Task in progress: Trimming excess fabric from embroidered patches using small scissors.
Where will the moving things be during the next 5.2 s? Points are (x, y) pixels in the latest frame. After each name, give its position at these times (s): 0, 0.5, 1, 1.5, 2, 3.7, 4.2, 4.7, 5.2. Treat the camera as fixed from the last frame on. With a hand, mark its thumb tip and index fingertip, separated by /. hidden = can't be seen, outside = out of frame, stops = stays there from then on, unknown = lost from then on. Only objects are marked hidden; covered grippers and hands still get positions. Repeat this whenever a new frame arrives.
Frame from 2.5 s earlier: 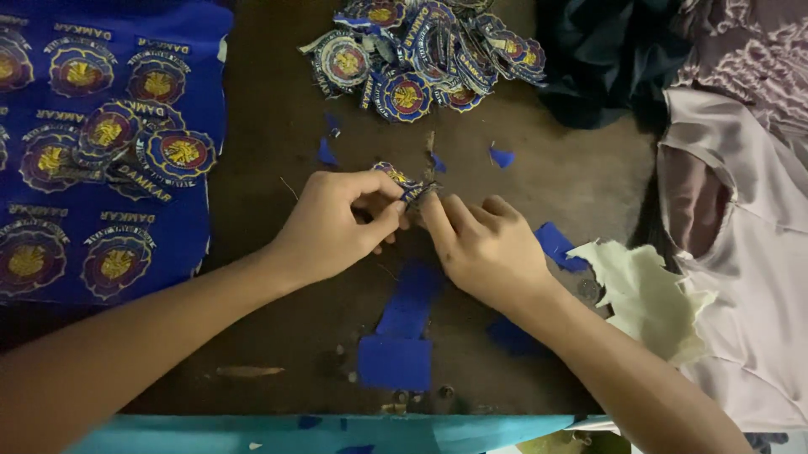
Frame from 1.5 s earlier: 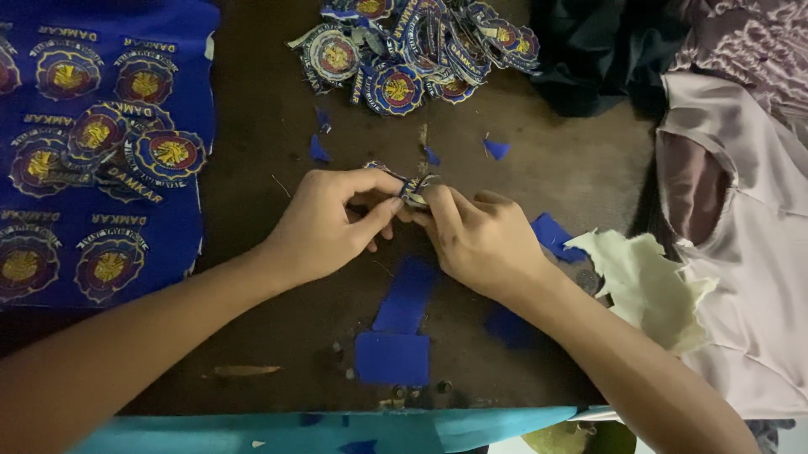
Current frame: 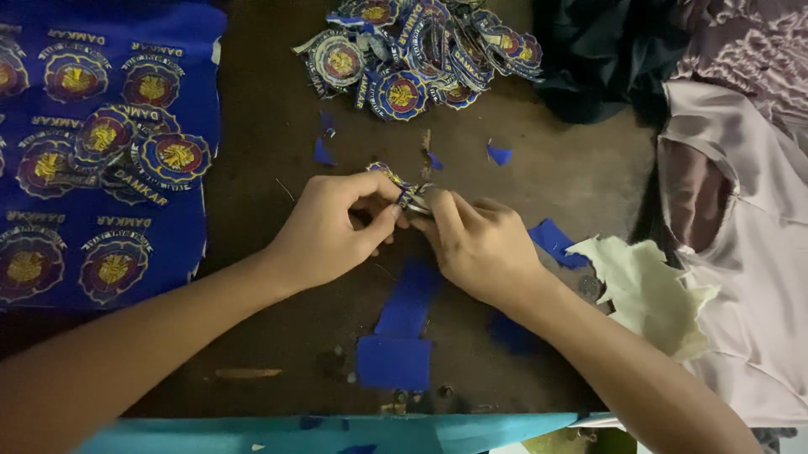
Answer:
blue embroidered DAMKAR patch: (399, 187) (398, 188) (405, 194) (407, 195) (408, 195) (356, 158) (232, 148) (130, 139) (130, 139)
small metal thread snips: (422, 204) (418, 206) (419, 206) (419, 203) (422, 202) (467, 166) (462, 164) (447, 174) (434, 177)
left hand: (393, 210)/(404, 207) (397, 209)/(409, 208) (396, 210)/(412, 206) (397, 209)/(413, 203) (398, 211)/(414, 206) (348, 176)/(360, 181) unknown
right hand: (424, 212)/(431, 203) (429, 212)/(431, 207) (424, 215)/(433, 211) (427, 213)/(437, 208) (430, 213)/(432, 212) (462, 172)/(474, 171) (456, 172)/(474, 171) (437, 185)/(460, 185) (429, 190)/(448, 171)

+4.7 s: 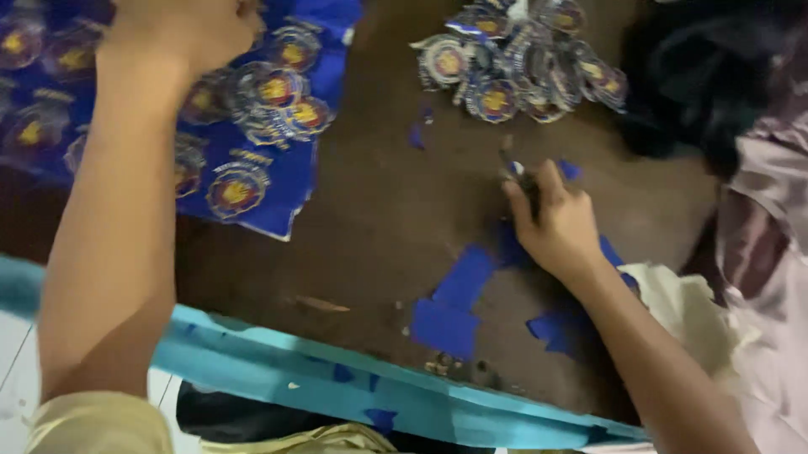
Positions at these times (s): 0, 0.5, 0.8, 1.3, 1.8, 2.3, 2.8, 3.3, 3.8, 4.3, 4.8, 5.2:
blue embroidered DAMKAR patch: (492, 101) (492, 101) (492, 101) (541, 150) (529, 175) (530, 172) (519, 172) (527, 173) (521, 170) (520, 185) (527, 180) (542, 185)
small metal thread snips: (523, 179) (510, 179) (516, 175) (583, 168) (579, 184) (577, 188) (527, 176) (523, 176) (553, 170) (569, 174) (585, 173) (597, 175)
left hand: (243, 9)/(236, 16) (454, 137)/(468, 98) (480, 113)/(454, 88) (510, 142)/(505, 134) (519, 143)/(516, 149) (521, 148)/(522, 146) (518, 140)/(510, 146) (527, 151)/(521, 157) (513, 143)/(508, 146) (519, 170)/(529, 155) (515, 171)/(510, 160) (536, 178)/(542, 165)
right hand: (511, 187)/(532, 191) (502, 190)/(524, 176) (508, 185)/(522, 173) (557, 157)/(547, 178) (556, 168)/(568, 197) (556, 168)/(567, 195) (517, 191)/(538, 176) (520, 188)/(532, 179) (515, 179)/(564, 176) (534, 171)/(567, 163) (553, 167)/(577, 159) (563, 163)/(587, 167)

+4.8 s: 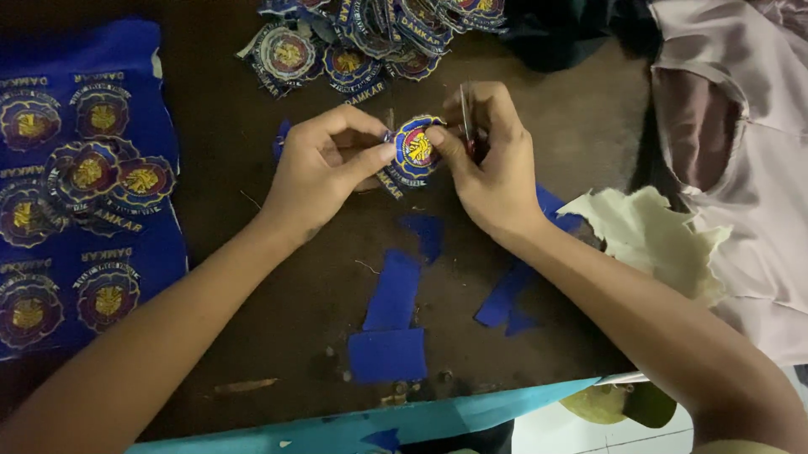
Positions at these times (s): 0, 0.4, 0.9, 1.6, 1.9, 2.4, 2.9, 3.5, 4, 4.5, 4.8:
blue embroidered DAMKAR patch: (414, 153) (424, 158) (421, 169) (398, 160) (399, 161) (401, 162) (399, 156) (401, 159) (402, 135) (408, 129) (405, 139)
small metal thread snips: (468, 124) (479, 123) (468, 129) (422, 149) (410, 158) (409, 160) (407, 158) (409, 160) (469, 129) (473, 128) (466, 135)
left hand: (393, 151)/(384, 140) (405, 158)/(404, 142) (402, 157)/(408, 152) (370, 136)/(375, 145) (358, 143)/(378, 162) (386, 145)/(385, 156) (380, 141)/(381, 146) (383, 142)/(385, 154) (338, 107)/(349, 111) (390, 126)/(379, 127) (379, 119)/(375, 135)
right hand: (432, 129)/(454, 111) (439, 123)/(464, 119) (430, 131)/(451, 136) (413, 173)/(434, 130) (413, 172)/(426, 158) (418, 171)/(421, 160) (422, 167)/(425, 161) (428, 170)/(426, 165) (433, 142)/(466, 126) (440, 136)/(465, 128) (433, 143)/(460, 137)

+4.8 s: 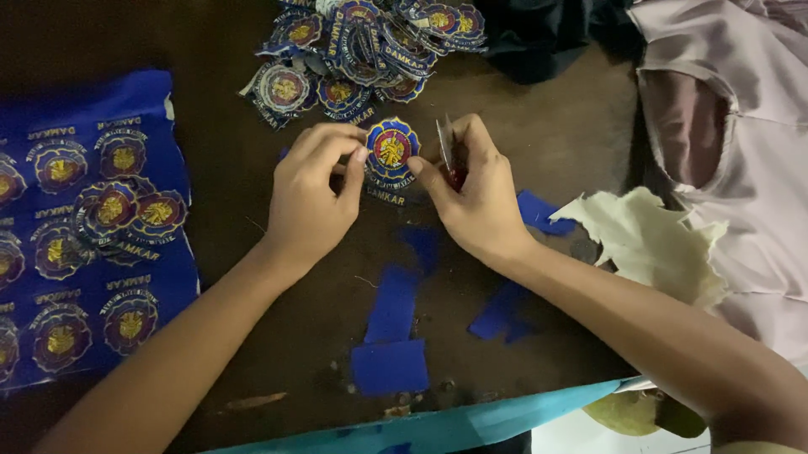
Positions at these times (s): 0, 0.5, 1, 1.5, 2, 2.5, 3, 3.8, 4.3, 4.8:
blue embroidered DAMKAR patch: (391, 158) (396, 158) (397, 151) (396, 141) (389, 139) (389, 144) (388, 146) (386, 150) (393, 166) (394, 162)
small metal thread snips: (448, 150) (452, 152) (449, 137) (404, 166) (404, 167) (399, 164) (395, 165) (393, 159) (398, 170) (413, 159)
left hand: (362, 143)/(360, 157) (375, 161)/(365, 171) (384, 167)/(377, 146) (382, 162)/(375, 145) (393, 173)/(378, 148) (388, 169)/(384, 152) (384, 169)/(383, 154) (362, 155)/(372, 161) (366, 159)/(366, 171) (364, 158)/(375, 159)
right hand: (417, 160)/(442, 152) (414, 160)/(434, 158) (421, 156)/(446, 139) (402, 188)/(415, 152) (411, 185)/(419, 163) (410, 177)/(414, 158) (421, 167)/(419, 178) (415, 156)/(408, 147) (406, 179)/(417, 161) (407, 180)/(432, 158)

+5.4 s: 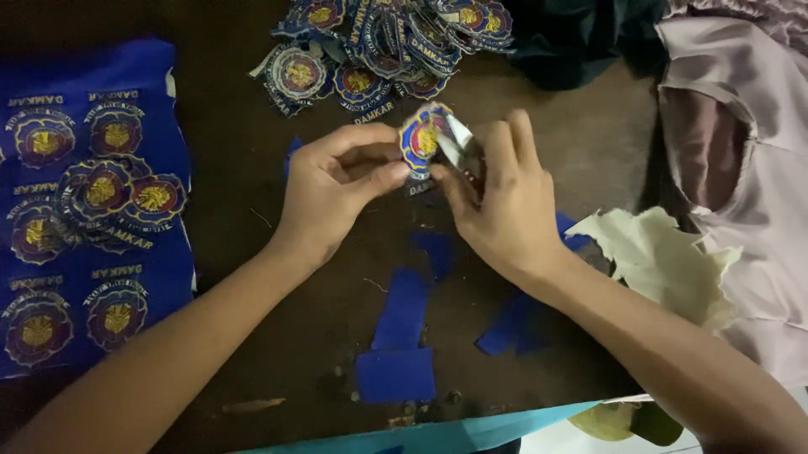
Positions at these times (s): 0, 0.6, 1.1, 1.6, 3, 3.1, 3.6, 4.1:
blue embroidered DAMKAR patch: (424, 144) (427, 145) (426, 151) (426, 151) (405, 136) stops
small metal thread snips: (457, 144) (429, 172) (420, 178) (431, 167) (437, 154) (426, 162) stops
left hand: (407, 173)/(403, 137) (407, 176)/(399, 135) (410, 174)/(396, 133) (408, 174)/(394, 125) (388, 148)/(389, 141) stops
right hand: (437, 165)/(478, 153) (422, 187)/(447, 173) (423, 191)/(438, 178) (428, 185)/(443, 164) (432, 174)/(464, 157) (431, 176)/(443, 156) stops

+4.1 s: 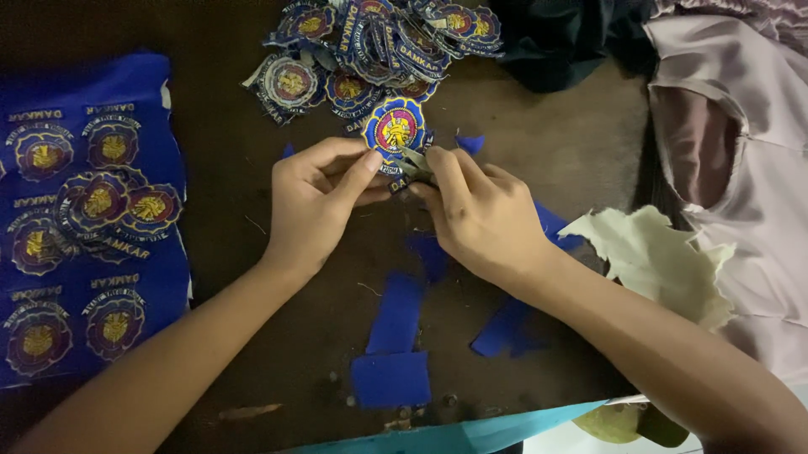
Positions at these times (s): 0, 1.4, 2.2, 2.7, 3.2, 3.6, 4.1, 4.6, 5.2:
small metal thread snips: (417, 166) (404, 180) (416, 164) (410, 171) (416, 177) (416, 171) (412, 181) (434, 156) (425, 166)
left hand: (377, 156)/(380, 151) (381, 156)/(383, 163) (361, 145)/(367, 142) (376, 153)/(373, 148) (384, 161)/(379, 152) (383, 159)/(379, 149) (391, 165)/(388, 158) (380, 155)/(375, 148) (382, 158)/(374, 155)
right hand: (421, 179)/(430, 162) (415, 189)/(420, 183) (426, 171)/(434, 168) (418, 177)/(434, 173) (408, 193)/(437, 177) (419, 183)/(435, 176) (415, 190)/(437, 187) (427, 167)/(455, 160) (420, 175)/(443, 168)

